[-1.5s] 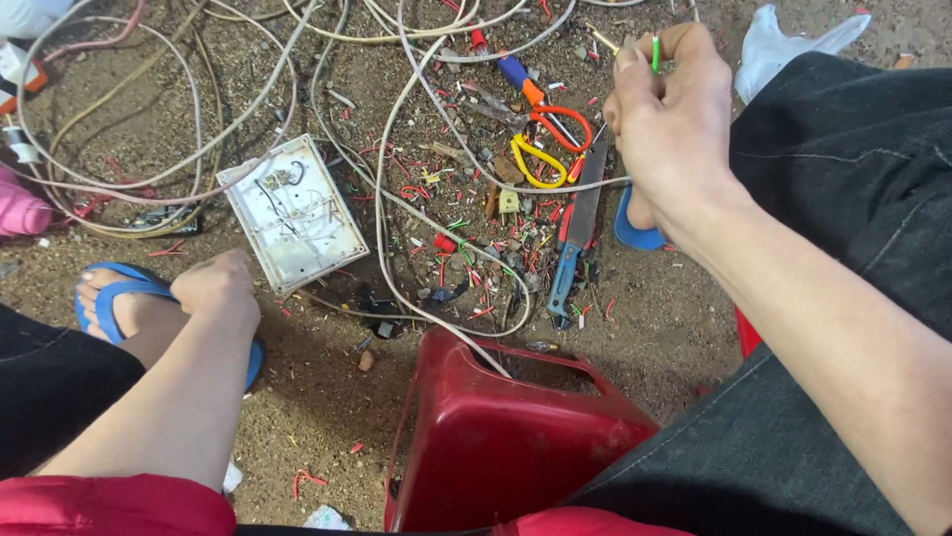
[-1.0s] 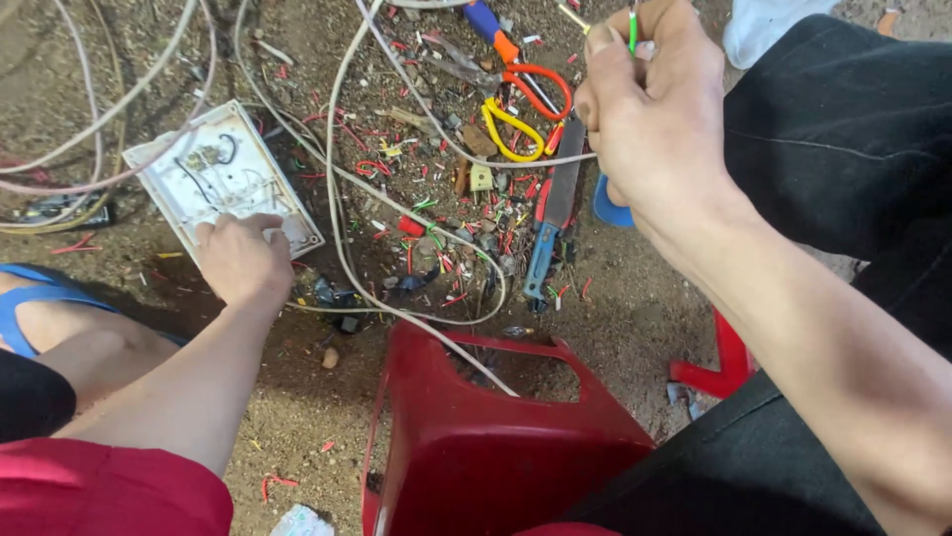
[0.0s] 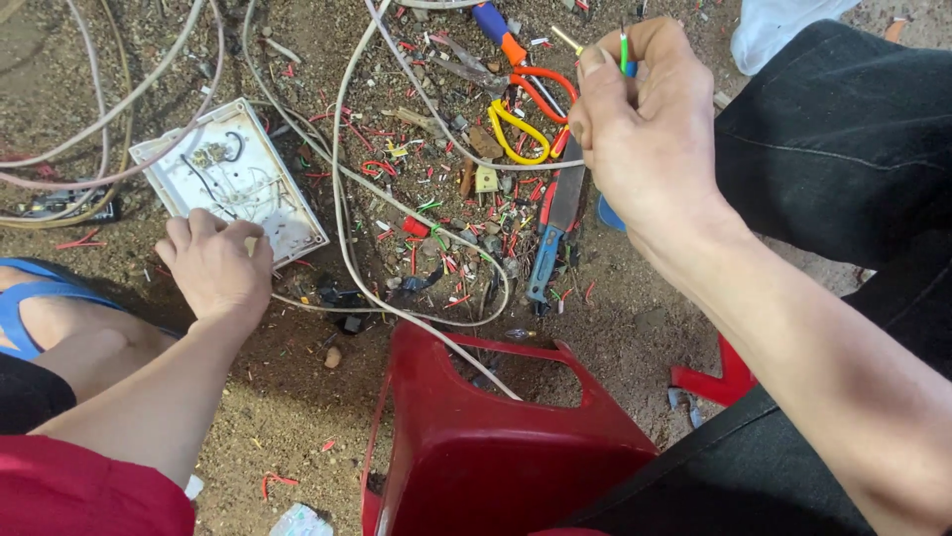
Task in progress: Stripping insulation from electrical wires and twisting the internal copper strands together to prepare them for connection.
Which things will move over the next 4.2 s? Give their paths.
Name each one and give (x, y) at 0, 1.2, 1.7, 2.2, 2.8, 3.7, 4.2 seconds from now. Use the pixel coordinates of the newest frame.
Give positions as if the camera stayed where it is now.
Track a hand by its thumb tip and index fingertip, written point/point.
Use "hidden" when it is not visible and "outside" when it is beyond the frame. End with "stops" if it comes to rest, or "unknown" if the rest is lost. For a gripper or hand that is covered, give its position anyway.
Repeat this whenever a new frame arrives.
grey-white cable with stripped red and green cores: (623, 95) (563, 124) (563, 126) (570, 115) (548, 136) (518, 155) (483, 137)
thin copper wire strands: hidden hidden hidden hidden (457, 82) (461, 128) (440, 114)
left hand: (263, 240)/(257, 238) (293, 227)/(277, 229) (297, 223)/(279, 232) (274, 204)/(256, 209) (435, 95)/(434, 77) (451, 111)/(436, 117) (431, 105)/(428, 110)
right hand: (585, 69)/(596, 58) (537, 109)/(539, 90) (534, 106)/(536, 91) (536, 94)/(540, 84) (518, 114)/(512, 109) (490, 131)/(480, 133) (479, 121)/(460, 131)

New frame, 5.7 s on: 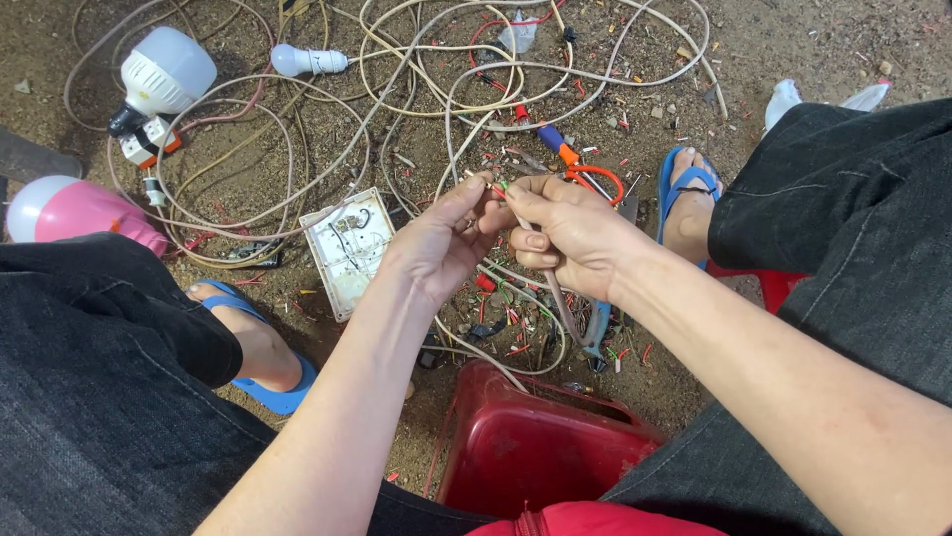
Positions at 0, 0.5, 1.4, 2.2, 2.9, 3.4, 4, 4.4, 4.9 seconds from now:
grey-white cable with stripped red and green cores: (522, 222) (516, 211) (510, 225) (513, 226) (514, 233) (529, 227) (577, 265) (497, 223) (488, 231)
left hand: (478, 181)/(483, 176) (475, 179)/(485, 177) (472, 197)/(487, 196) (477, 185)/(492, 190) (491, 186)/(502, 194) (520, 169)/(526, 180) (576, 207)/(578, 219) (491, 167)/(504, 174) (474, 184)/(485, 190)
right hand: (511, 184)/(514, 186) (509, 174)/(507, 186) (509, 191)/(510, 182) (509, 191)/(508, 185) (518, 194)/(521, 192) (543, 199)/(531, 206) (535, 213)/(523, 218) (556, 210)/(543, 211) (479, 251)/(490, 262)

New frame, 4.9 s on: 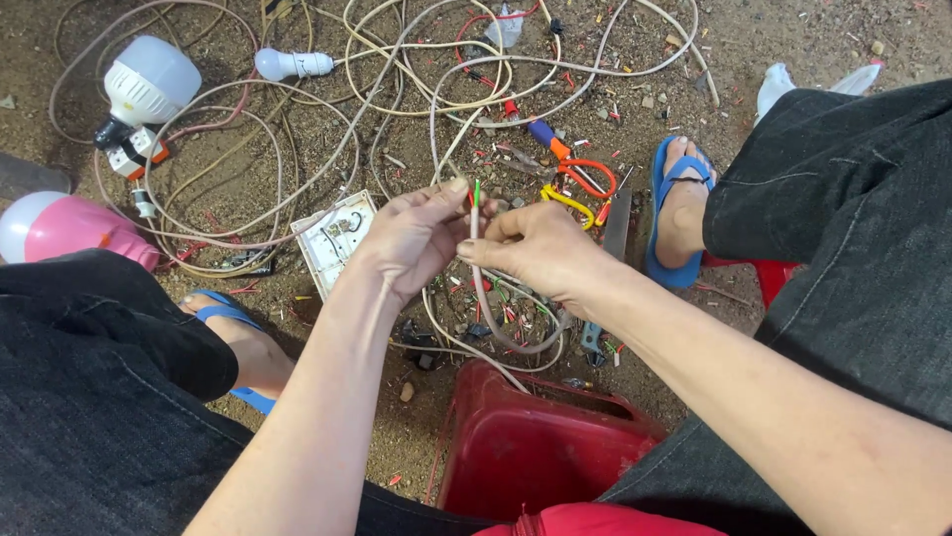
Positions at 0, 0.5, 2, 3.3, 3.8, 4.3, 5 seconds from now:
grey-white cable with stripped red and green cores: (474, 231) (474, 237) (477, 233) (484, 233) (483, 239) (484, 240) (491, 245)
left hand: (458, 184)/(470, 188) (453, 185)/(465, 183) (447, 187)/(461, 179) (453, 194)/(463, 175) (454, 198)/(469, 187) (459, 193)/(477, 192) (472, 196)/(487, 201)
right hand: (465, 252)/(478, 262) (475, 256)/(476, 272) (468, 239)/(478, 269) (473, 220)/(480, 269) (474, 227)/(485, 268) (474, 224)/(482, 264) (542, 169)/(508, 170)

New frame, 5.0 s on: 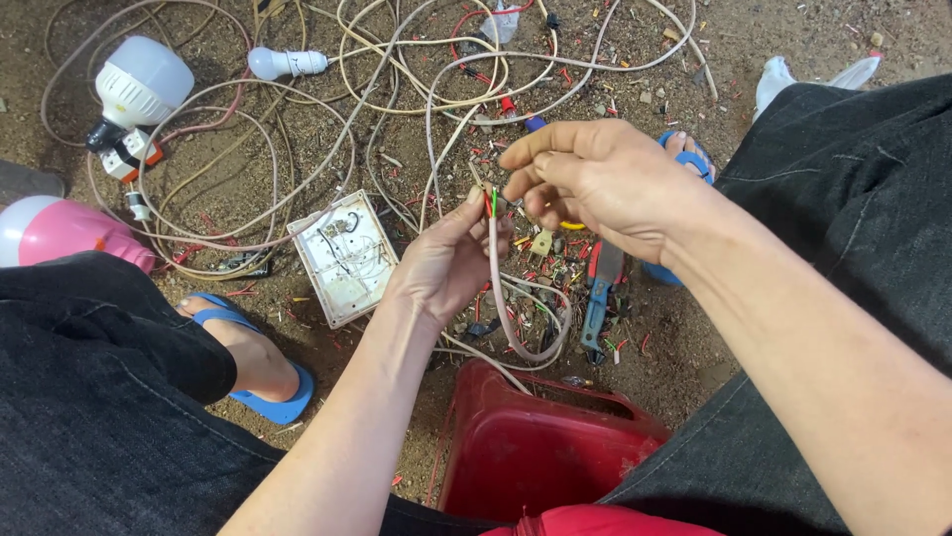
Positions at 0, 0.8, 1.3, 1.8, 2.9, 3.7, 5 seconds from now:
left hand: (472, 192)/(488, 196) (479, 191)/(491, 193) (478, 190)/(490, 191) (476, 188)/(487, 192) (485, 192)/(494, 197) (490, 202)/(497, 203) (489, 202)/(498, 206)
right hand: (545, 164)/(510, 165) (496, 176)/(492, 165) (502, 186)/(495, 176) (517, 205)/(509, 207) (497, 182)/(499, 173) (508, 191)/(504, 180) (514, 192)/(505, 181)

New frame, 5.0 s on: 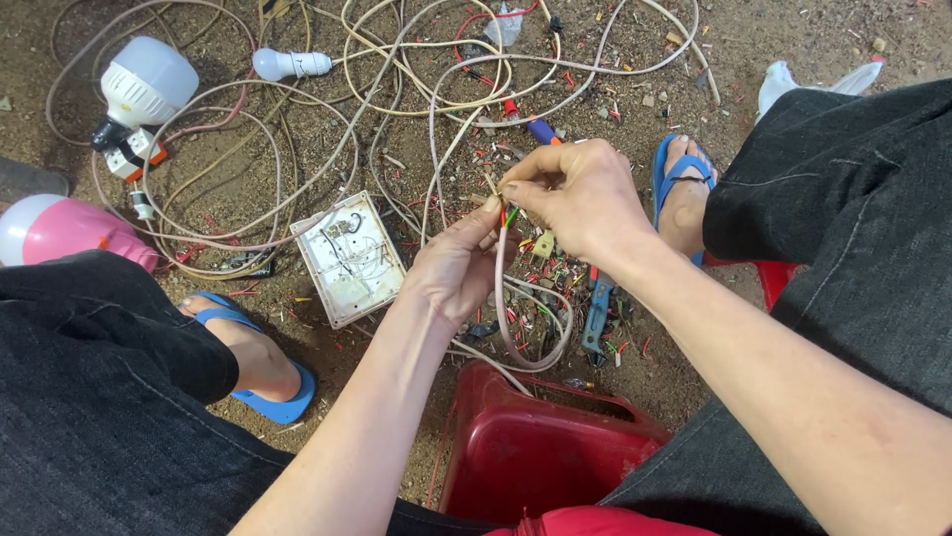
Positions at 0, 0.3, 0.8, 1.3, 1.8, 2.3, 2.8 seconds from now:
right hand: (517, 194)/(508, 184) (519, 196)/(507, 190) (514, 197)/(507, 193) (511, 195)/(509, 194) (510, 195)/(516, 190) (512, 193)/(512, 194) (509, 199)/(519, 200)

